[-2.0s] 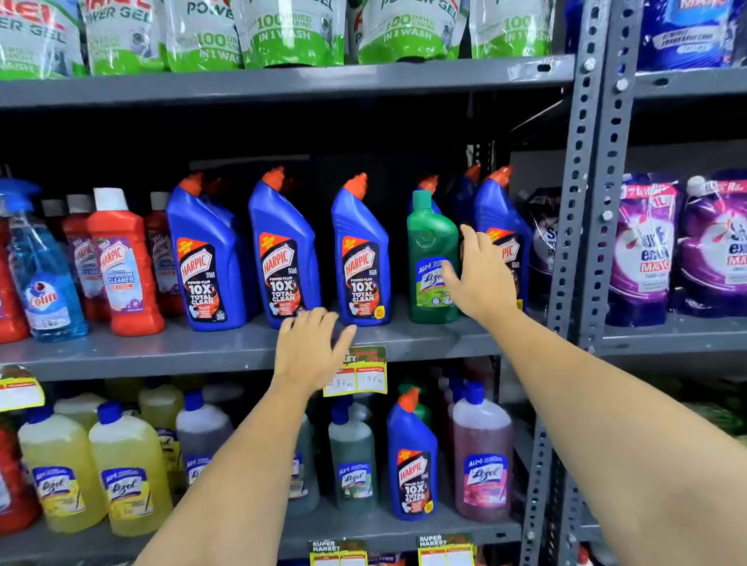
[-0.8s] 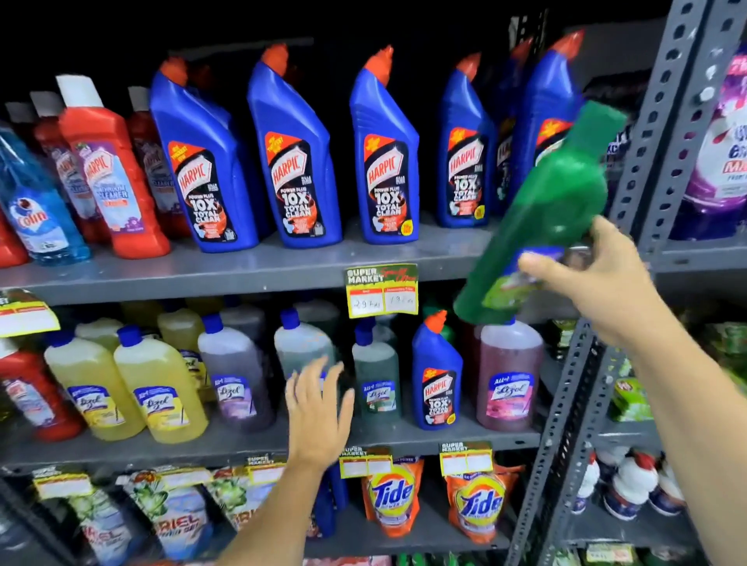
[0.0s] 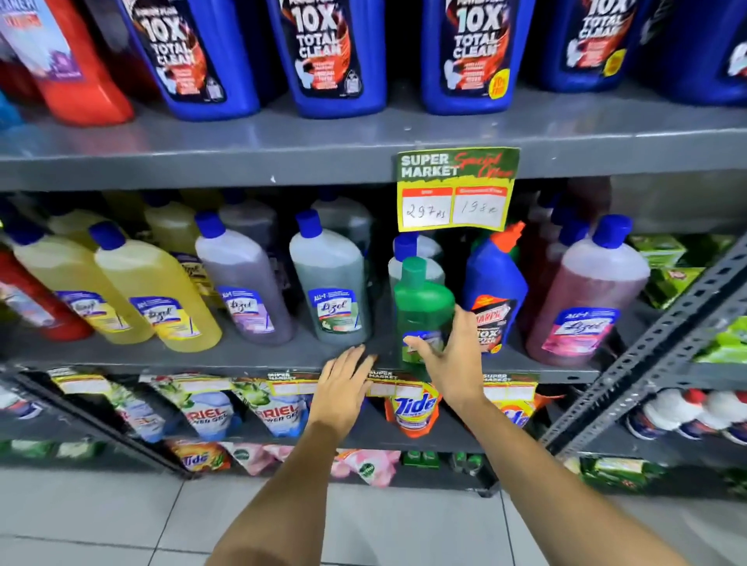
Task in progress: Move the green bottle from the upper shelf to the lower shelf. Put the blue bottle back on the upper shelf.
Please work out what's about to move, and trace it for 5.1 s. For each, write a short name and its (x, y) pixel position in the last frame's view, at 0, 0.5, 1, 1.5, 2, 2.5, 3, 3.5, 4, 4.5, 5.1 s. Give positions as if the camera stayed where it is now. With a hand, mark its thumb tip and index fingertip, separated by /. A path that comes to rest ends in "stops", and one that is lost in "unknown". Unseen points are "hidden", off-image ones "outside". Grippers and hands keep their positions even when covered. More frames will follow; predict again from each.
blue Harpic toilet cleaner bottle: (495, 292) (495, 292) (495, 292) (492, 291) outside outside outside outside outside outside outside
left hand: (367, 382)/(368, 366) (364, 379)/(370, 359) (372, 228)/(370, 194) (446, 161)/(441, 128) (448, 152)/(435, 125) (441, 144)/(418, 132) stops
right hand: (408, 339)/(438, 310) (410, 357)/(444, 325) (480, 296)/(531, 271) (463, 300)/(512, 263) (695, 224)/outside outside (536, 92)/outside (544, 102)/outside (548, 75)/outside (555, 74)/outside (554, 74)/outside

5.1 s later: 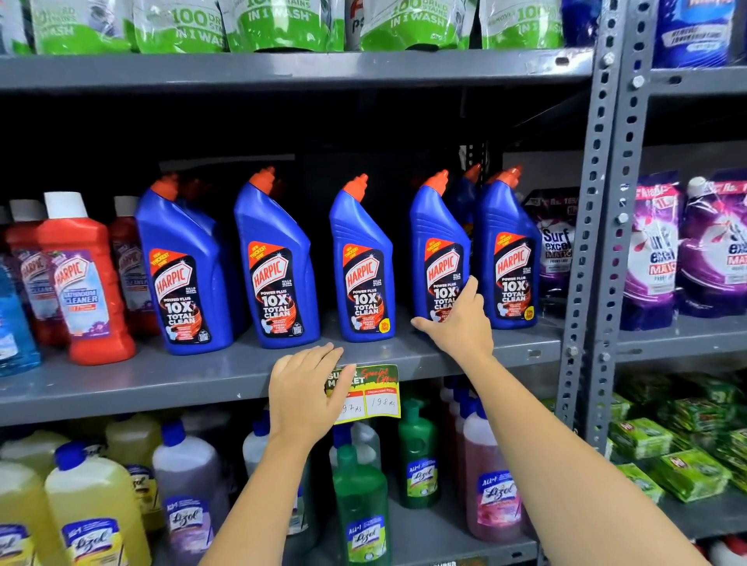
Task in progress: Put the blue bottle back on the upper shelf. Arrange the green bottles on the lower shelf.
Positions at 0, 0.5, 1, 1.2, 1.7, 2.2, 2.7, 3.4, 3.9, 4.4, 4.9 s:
green Lizol bottle: (361, 509) (361, 509) (361, 509) (360, 500) (392, 490) (397, 489) (409, 484) (414, 475) stops
blue Harpic toilet cleaner bottle: (440, 254) (450, 304) stops
left hand: (348, 365)/(338, 354) (317, 425)/(316, 394) outside outside outside outside outside outside outside outside (104, 424)/(112, 405)
right hand: (412, 320)/(473, 278) (460, 369)/(481, 341) (339, 563)/(389, 499) (328, 555)/(389, 502) (366, 540)/(413, 501) (373, 546)/(414, 512) (383, 534)/(429, 505) (395, 526)/(434, 497) (396, 527)/(432, 496) (394, 534)/(454, 495) (137, 393)/(156, 361)

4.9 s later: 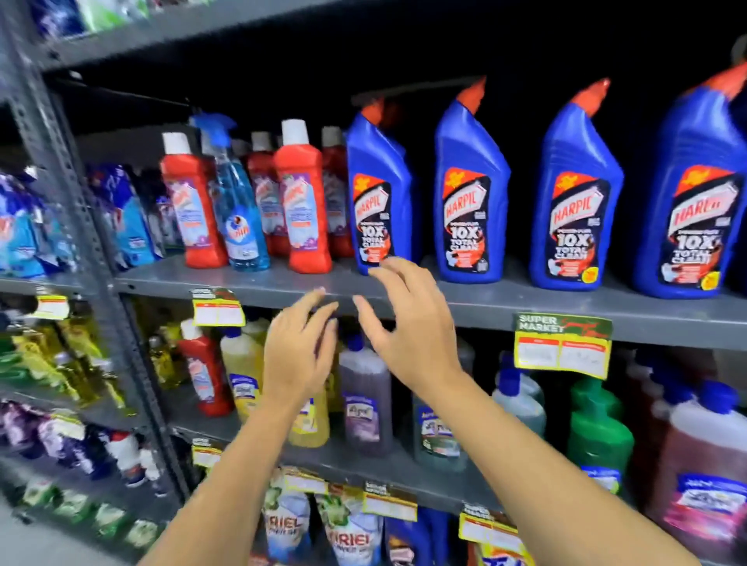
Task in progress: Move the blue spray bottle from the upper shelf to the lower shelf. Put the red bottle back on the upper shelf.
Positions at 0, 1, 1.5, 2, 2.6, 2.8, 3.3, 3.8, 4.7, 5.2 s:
blue Colin spray bottle: (237, 203) (237, 203) (237, 203) (239, 202) (165, 287) (195, 378) (243, 398) (248, 409) (249, 388) (219, 385)
left hand: (330, 319)/(331, 306) (173, 279)/(184, 271) (173, 272)/(182, 262) (183, 285)/(189, 276) (177, 290)/(181, 274) (175, 367)/(184, 352) (189, 454)/(206, 431) (195, 446)/(209, 428) (195, 440)/(207, 426) (190, 440)/(207, 426)
right hand: (365, 297)/(377, 273) (247, 259)/(254, 250) (222, 214)/(251, 193) (213, 218)/(257, 221) (147, 334)/(155, 313) (165, 414)/(193, 394) (219, 420)/(247, 409) (225, 435)/(254, 424) (223, 420)/(270, 402) (182, 381)/(217, 362)

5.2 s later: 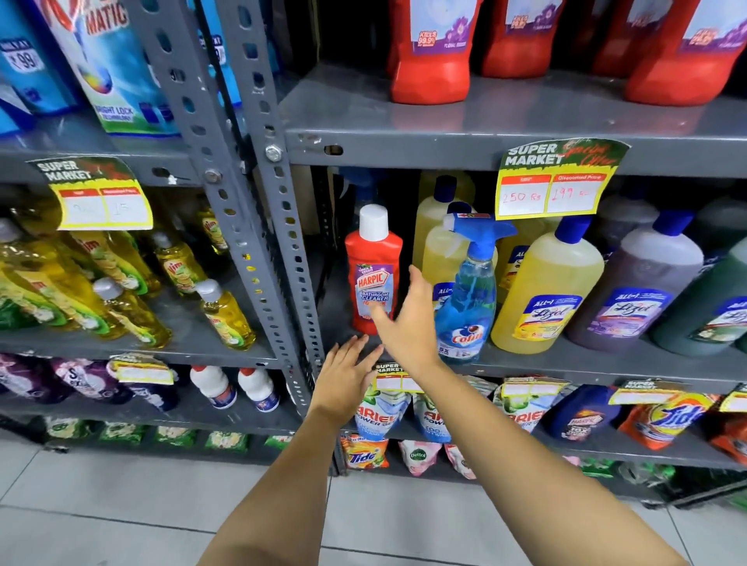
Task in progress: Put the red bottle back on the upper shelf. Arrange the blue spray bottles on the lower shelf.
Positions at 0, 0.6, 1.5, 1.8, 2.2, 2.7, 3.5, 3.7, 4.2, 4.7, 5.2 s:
red Harpic bathroom cleaner bottle: (373, 274) (365, 277) outside outside outside outside outside outside outside (551, 38) (551, 38)
left hand: (373, 368)/(376, 346) (373, 372)/(378, 344) (464, 141)/(450, 121) (464, 139)/(453, 115) (463, 139)/(452, 113) (462, 139)/(452, 115) (460, 137)/(449, 114) (460, 137)/(449, 113) (461, 139)/(449, 116) (427, 248)/(419, 202) (369, 378)/(364, 349)
right hand: (373, 303)/(407, 269) (357, 297)/(381, 273) outside outside (511, 68)/(638, 1) (508, 61)/(603, 8) (522, 72)/(575, 32) (520, 70)/(578, 32) (520, 69)/(580, 28) (718, 95)/(738, 88) (456, 337)/(478, 304)

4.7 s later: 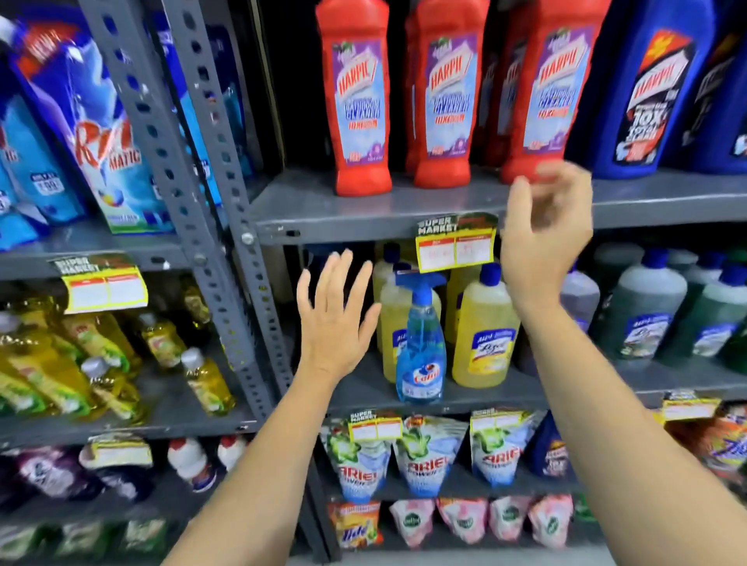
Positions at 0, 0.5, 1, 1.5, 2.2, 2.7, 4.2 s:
blue Colin spray bottle: (421, 343) (421, 340) (388, 340) (367, 337) (345, 331) (340, 327) (332, 329)
left hand: (373, 298)/(362, 263) (345, 427)/(339, 400) (343, 434)/(339, 397) (349, 430)/(339, 397) (348, 430)/(338, 393) (348, 432)/(338, 396) (345, 432)/(337, 400)
right hand: (525, 184)/(537, 178) (415, 375)/(432, 344) (381, 374)/(401, 348) (359, 369)/(382, 356) (348, 351)/(369, 338) (337, 349)/(353, 322) (331, 352)/(343, 320)

